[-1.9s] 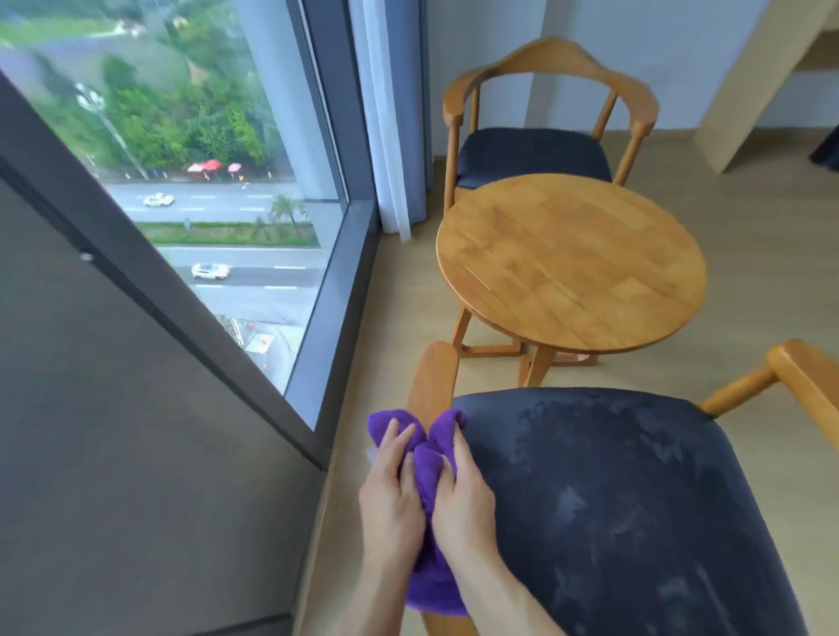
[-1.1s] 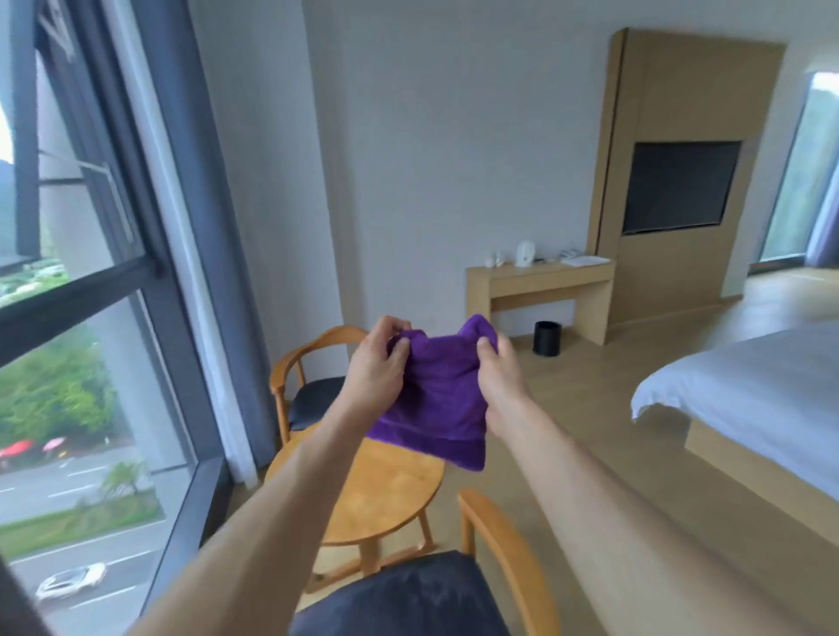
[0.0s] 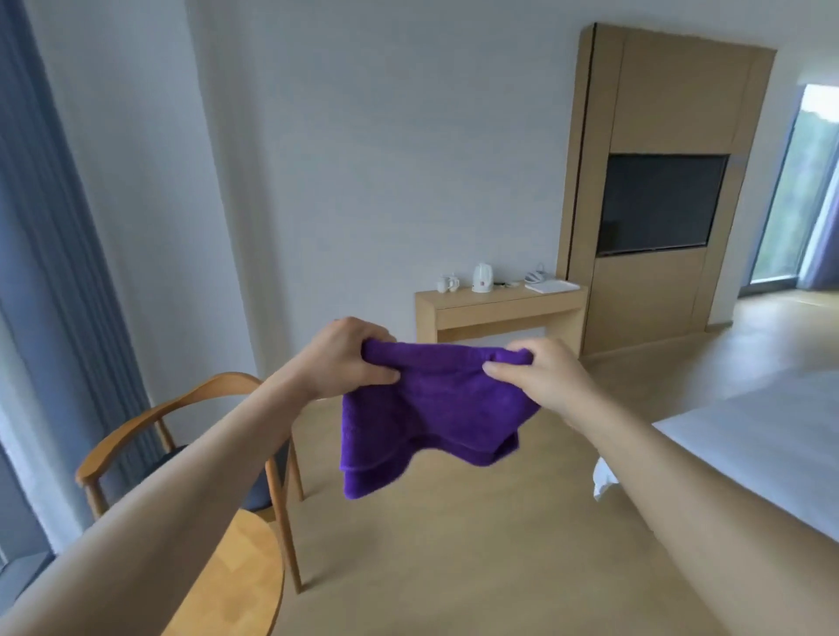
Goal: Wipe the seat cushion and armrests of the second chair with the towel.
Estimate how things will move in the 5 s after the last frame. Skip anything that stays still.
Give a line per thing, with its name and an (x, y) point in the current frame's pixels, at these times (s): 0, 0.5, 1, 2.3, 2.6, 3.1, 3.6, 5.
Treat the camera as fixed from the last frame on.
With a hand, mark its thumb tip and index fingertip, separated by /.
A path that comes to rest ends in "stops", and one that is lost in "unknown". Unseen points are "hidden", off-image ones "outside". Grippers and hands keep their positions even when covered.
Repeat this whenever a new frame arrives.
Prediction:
purple towel: (433, 407) (374, 345) (293, 360) (152, 448) (159, 478) (158, 485) (151, 487) (147, 494)
left hand: (395, 375)/(387, 366) (350, 313)/(332, 322) (278, 344)/(264, 350) (176, 430)/(164, 441) (171, 458)/(148, 468) (167, 466)/(148, 473) (170, 475)/(155, 475) (159, 482)/(139, 482)
right hand: (484, 366)/(501, 382) (399, 316)/(403, 315) (314, 325)/(318, 330) (192, 430)/(185, 437) (189, 455)/(182, 455) (190, 461)/(182, 456) (194, 460)/(185, 456) (205, 450)/(187, 449)

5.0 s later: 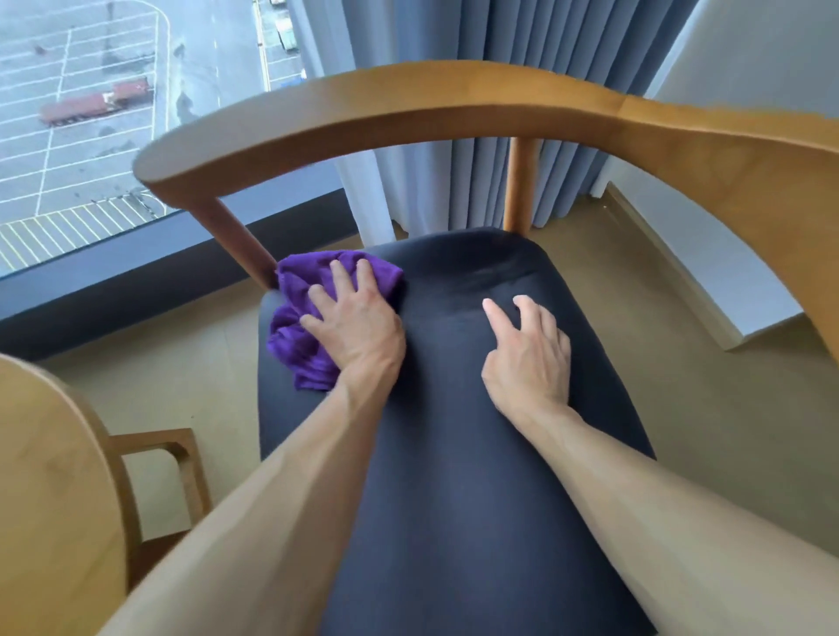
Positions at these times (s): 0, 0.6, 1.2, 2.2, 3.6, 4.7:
purple towel: (325, 312) (283, 358) (467, 439) (262, 382) (506, 483) (538, 295)
left hand: (368, 308)/(359, 261) (287, 409)/(329, 354) (486, 486)/(528, 456) (263, 419)/(286, 368) (372, 370)/(359, 329) (375, 379)/(357, 335)
right hand: (508, 346)/(496, 293) (464, 333)/(490, 292) (476, 326)/(486, 301) (478, 413)/(471, 354) (477, 452)/(532, 378) (532, 302)/(549, 244)

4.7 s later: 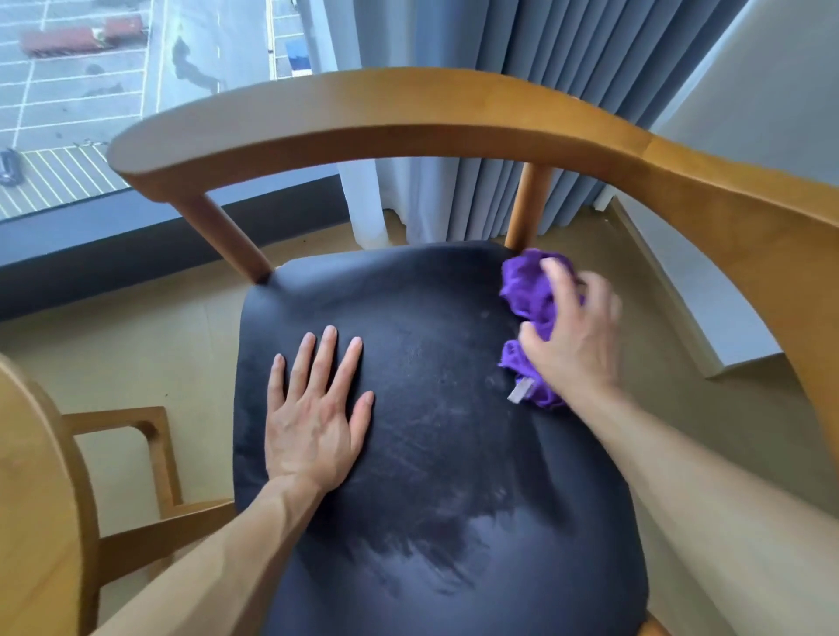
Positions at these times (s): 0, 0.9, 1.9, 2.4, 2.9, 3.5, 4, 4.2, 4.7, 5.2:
purple towel: (537, 321) (473, 274) (370, 305) (539, 352) (524, 401) (485, 463) (475, 486) (380, 503) (621, 575) (439, 540)
left hand: (362, 392)/(347, 344) (363, 393)/(349, 343) (365, 390)/(350, 343) (366, 391)/(351, 342) (362, 391)/(349, 343) (362, 390)/(348, 341) (363, 389)/(351, 341) (362, 391)/(354, 341) (353, 435)/(372, 385) (453, 485)/(438, 420)
right hand: (530, 329)/(554, 271) (454, 248)/(448, 223) (365, 303)/(349, 278) (554, 347)/(559, 310) (541, 397)/(527, 351) (508, 454)/(509, 414) (485, 467)/(500, 434) (383, 487)/(388, 442) (584, 533)/(627, 501) (532, 463)/(513, 439)

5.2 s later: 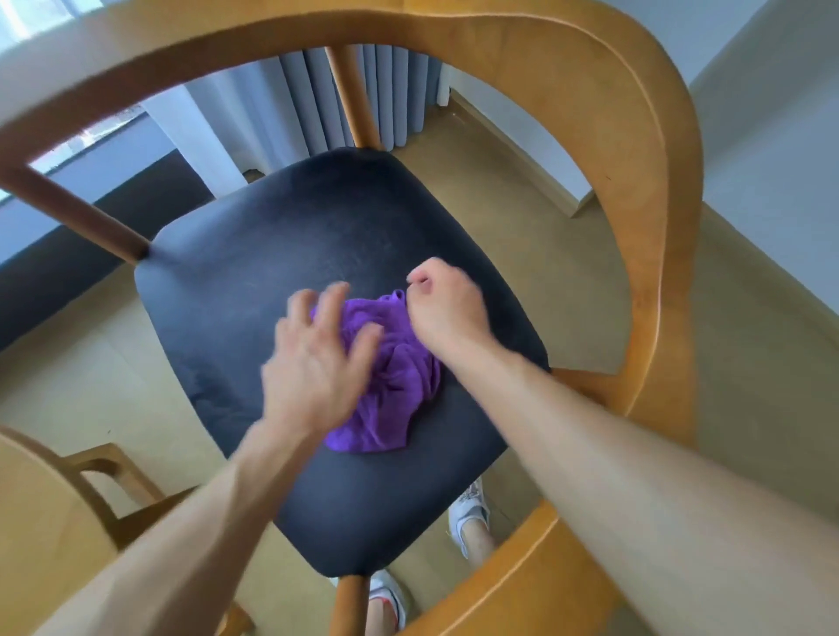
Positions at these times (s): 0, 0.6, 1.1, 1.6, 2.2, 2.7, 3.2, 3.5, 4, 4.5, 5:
purple towel: (380, 370) (402, 279) (509, 321) (484, 395) (472, 427) (461, 391) (424, 473) (340, 414) (393, 497) (412, 519) (219, 372)
left hand: (370, 322)/(342, 285) (449, 288)/(420, 260) (543, 339)/(552, 296) (489, 434)/(500, 428) (481, 466)/(484, 448) (474, 427)/(459, 387) (410, 519)/(408, 493) (347, 453)/(319, 421) (354, 538)/(365, 519) (399, 533)/(412, 528) (192, 409)/(174, 371)
right hand: (424, 287)/(408, 280) (486, 228)/(474, 235) (469, 254)/(465, 271) (488, 270)/(460, 262) (483, 297)/(448, 262) (470, 298)/(442, 279) (477, 311)/(443, 282) (439, 336)/(441, 284) (361, 388)/(332, 332) (352, 400)/(325, 339) (367, 375)/(337, 337)

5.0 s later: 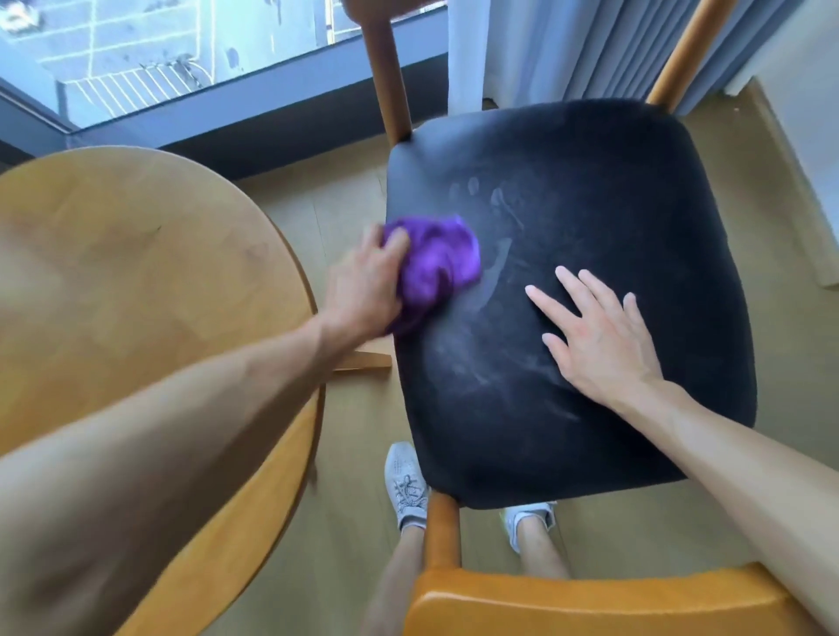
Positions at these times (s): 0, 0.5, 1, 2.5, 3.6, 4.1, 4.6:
purple towel: (430, 266) (530, 387) (455, 160) (391, 229) (428, 344) (586, 277) (644, 258)
left hand: (396, 286)/(399, 248) (511, 430)/(529, 410) (445, 184)/(446, 166) (375, 245)/(380, 213) (442, 362)/(420, 342) (509, 265)/(512, 232) (467, 283)/(429, 245)
right hand: (550, 336)/(540, 286) (581, 290)/(564, 256) (626, 274)/(614, 251) (590, 317)/(597, 262) (587, 322)/(595, 262) (586, 279)/(642, 216) (642, 271)/(664, 230)

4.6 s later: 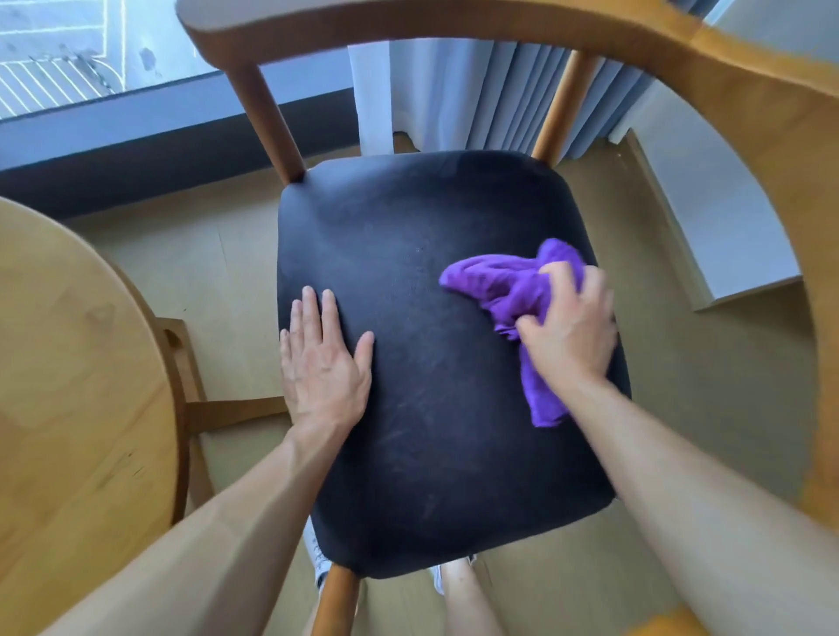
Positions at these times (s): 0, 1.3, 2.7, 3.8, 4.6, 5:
purple towel: (531, 308) (318, 259) (409, 301) hidden outside outside
left hand: (363, 335)/(322, 295) (366, 341)/(320, 309) (341, 321)/(321, 291) unknown
right hand: (530, 321)/(547, 282) (322, 277)/(309, 230) (412, 343)/(420, 299) unknown

